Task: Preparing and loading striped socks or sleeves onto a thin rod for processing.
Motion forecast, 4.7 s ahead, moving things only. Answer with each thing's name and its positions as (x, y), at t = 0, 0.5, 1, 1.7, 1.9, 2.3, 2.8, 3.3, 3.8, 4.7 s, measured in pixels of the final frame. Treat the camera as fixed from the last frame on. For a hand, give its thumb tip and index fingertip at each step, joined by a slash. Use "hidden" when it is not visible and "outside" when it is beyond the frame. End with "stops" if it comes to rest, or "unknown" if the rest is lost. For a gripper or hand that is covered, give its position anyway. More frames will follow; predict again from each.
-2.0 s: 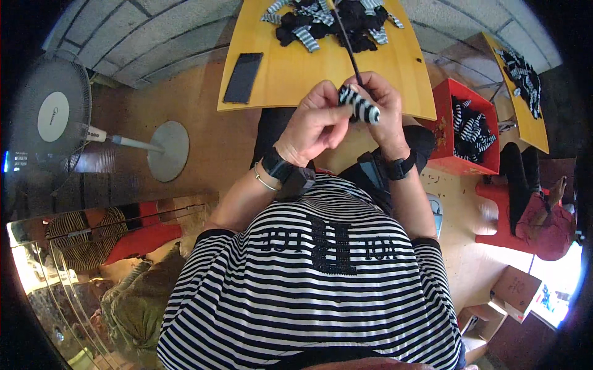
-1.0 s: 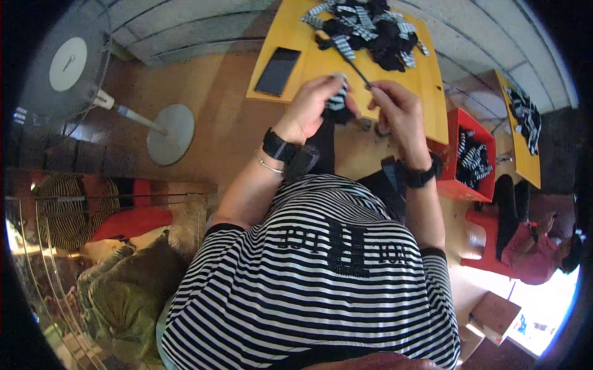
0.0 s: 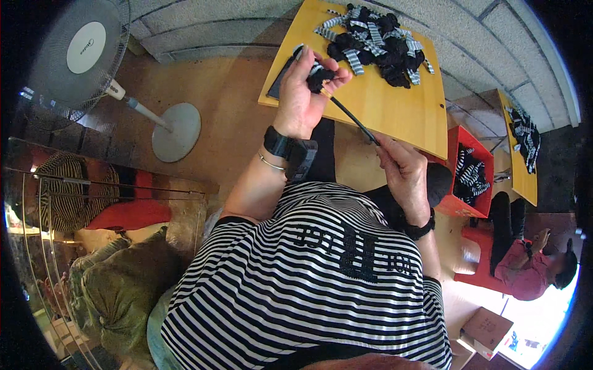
black-and-white striped knit sleeve: (317, 76) (342, 74) (331, 69) (323, 60) (324, 56) (328, 80) (336, 64) (356, 86) (338, 73) (348, 72)
thin black rod: (352, 117) (368, 121) (352, 113) (351, 107) (351, 103) (349, 115) hidden hidden hidden hidden
left hand: (304, 51)/(321, 59) (340, 57)/(350, 67) (334, 66)/(348, 78) (348, 77)/(370, 101) (342, 66)/(366, 81) (315, 53)/(337, 71) (347, 65)/(370, 70) (353, 69)/(369, 88) (319, 47)/(344, 56) (341, 66)/(345, 72)
right hand: (382, 152)/(378, 136) (393, 162)/(391, 148) (372, 155)/(368, 142) (358, 124)/(354, 117) (359, 126)/(355, 123) (356, 135)/(354, 134) (361, 121)/(358, 124) (367, 133)/(362, 139) (364, 132)/(357, 135) (360, 120)/(352, 124)

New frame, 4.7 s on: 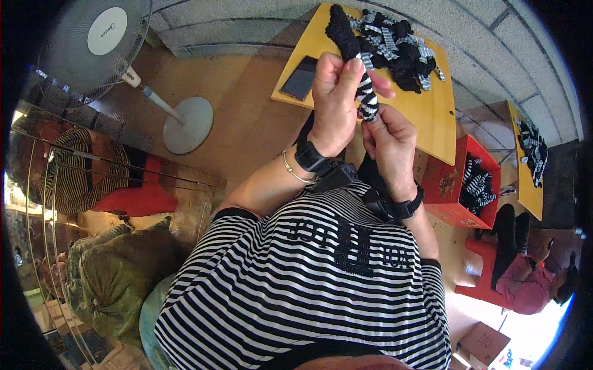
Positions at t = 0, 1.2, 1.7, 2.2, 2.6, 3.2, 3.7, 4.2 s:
black-and-white striped knit sleeve: (359, 67) (349, 74) (347, 81) (348, 76) (345, 79) (345, 83) (333, 79) (329, 77)
left hand: (354, 59)/(357, 66) (340, 43)/(357, 50) (342, 44)/(343, 48) (341, 45)/(343, 42) (339, 46)/(343, 52) (337, 52)/(345, 59) (315, 46)/(329, 49) (311, 40)/(323, 43)
right hand: (369, 114)/(362, 118) (370, 128)/(360, 131) (384, 129)/(383, 120) (371, 122)/(366, 124) (379, 122)/(376, 116) (366, 129)/(357, 129) (364, 121)/(356, 121) (362, 121)/(353, 127)

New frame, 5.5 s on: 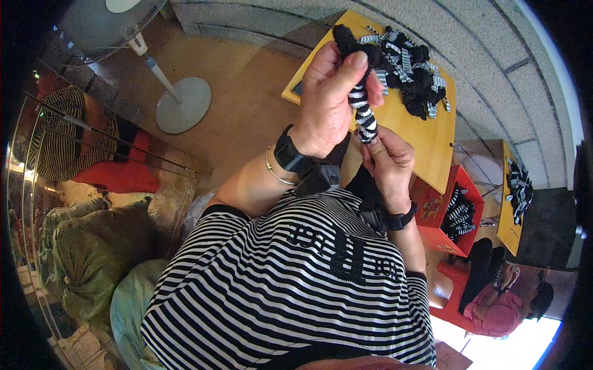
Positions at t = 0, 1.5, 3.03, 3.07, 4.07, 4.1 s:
black-and-white striped knit sleeve: (359, 92) (358, 94) (351, 93) (351, 91) (370, 100) (371, 100)
left hand: (359, 55)/(367, 63) (360, 55)/(363, 57) (352, 53)/(351, 55) (345, 50)/(350, 51) (354, 52)/(359, 51) (355, 54)/(360, 53)
right hand: (369, 134)/(359, 133) (383, 143)/(380, 136) (370, 139)/(363, 141) (370, 140)/(364, 143) (381, 154)/(372, 152) (382, 154)/(373, 152)

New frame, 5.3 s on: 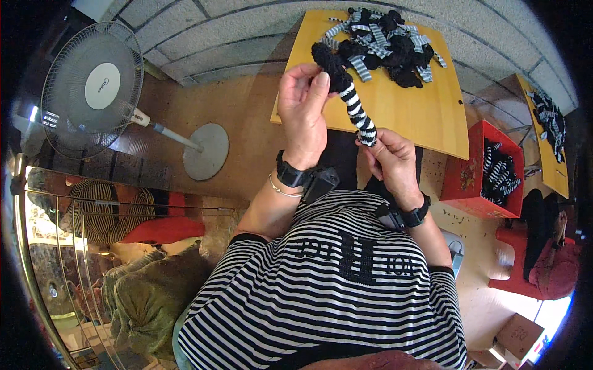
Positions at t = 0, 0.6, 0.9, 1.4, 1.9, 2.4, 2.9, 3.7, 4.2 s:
black-and-white striped knit sleeve: (347, 92) (347, 94) (348, 90) (336, 99) (347, 97) (344, 98) (342, 101) (350, 95) (358, 109)
left hand: (325, 78)/(321, 71) (322, 79)/(322, 73) (330, 83)/(328, 76) (307, 71)/(314, 62) (327, 79)/(322, 76) (315, 72)/(316, 65) (320, 71)/(327, 62) (339, 77)/(339, 71) (367, 90)/(359, 85)
right hand: (369, 138)/(359, 142) (370, 141)/(362, 145) (366, 133)/(357, 136) (366, 142)/(358, 146) (367, 141)/(360, 136) (371, 144)/(364, 146) (368, 143)/(361, 141) (377, 147)/(371, 150) (391, 148)/(387, 148)

